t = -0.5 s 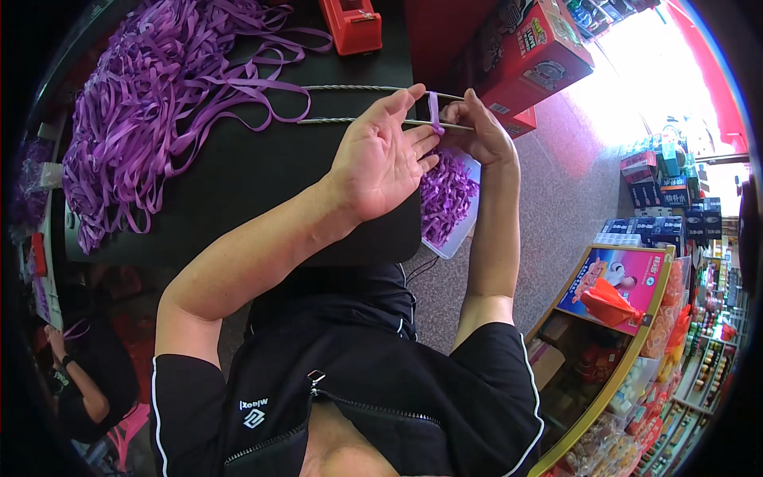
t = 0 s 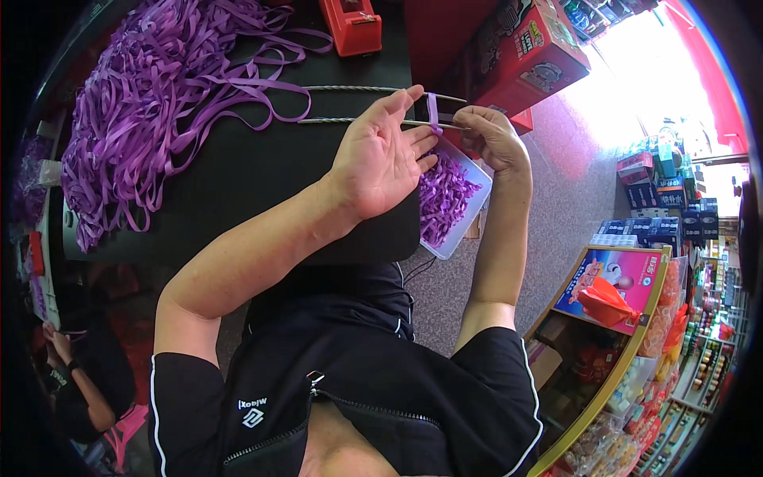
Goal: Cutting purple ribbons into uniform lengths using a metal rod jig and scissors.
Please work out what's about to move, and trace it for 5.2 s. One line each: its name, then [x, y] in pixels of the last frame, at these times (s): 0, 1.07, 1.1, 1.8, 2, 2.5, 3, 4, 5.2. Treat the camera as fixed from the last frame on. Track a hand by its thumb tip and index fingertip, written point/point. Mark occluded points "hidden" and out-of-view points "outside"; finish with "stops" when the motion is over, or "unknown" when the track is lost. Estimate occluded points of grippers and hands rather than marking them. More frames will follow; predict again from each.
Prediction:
right hand: [462, 114]/[456, 118] [425, 120]/[417, 116] [424, 120]/[416, 116] [446, 119]/[456, 116] [427, 117]/[446, 114] [436, 112]/[447, 113] [450, 115]/[455, 116] [429, 95]/[426, 94] [461, 115]/[462, 124]

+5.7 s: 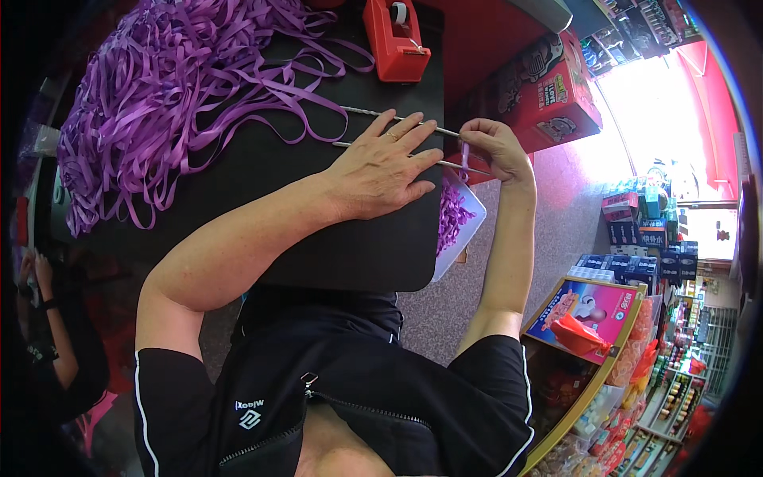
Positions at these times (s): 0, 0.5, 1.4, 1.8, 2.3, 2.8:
short knotted purple ribbon loop: [465, 159] [467, 156] [474, 159] [476, 158] [479, 156] [485, 158]
right hand: [464, 132]/[460, 132] [475, 155]/[467, 161] [475, 135]/[468, 133] [479, 159]/[471, 165] [488, 154]/[479, 150] [495, 147]/[486, 135]

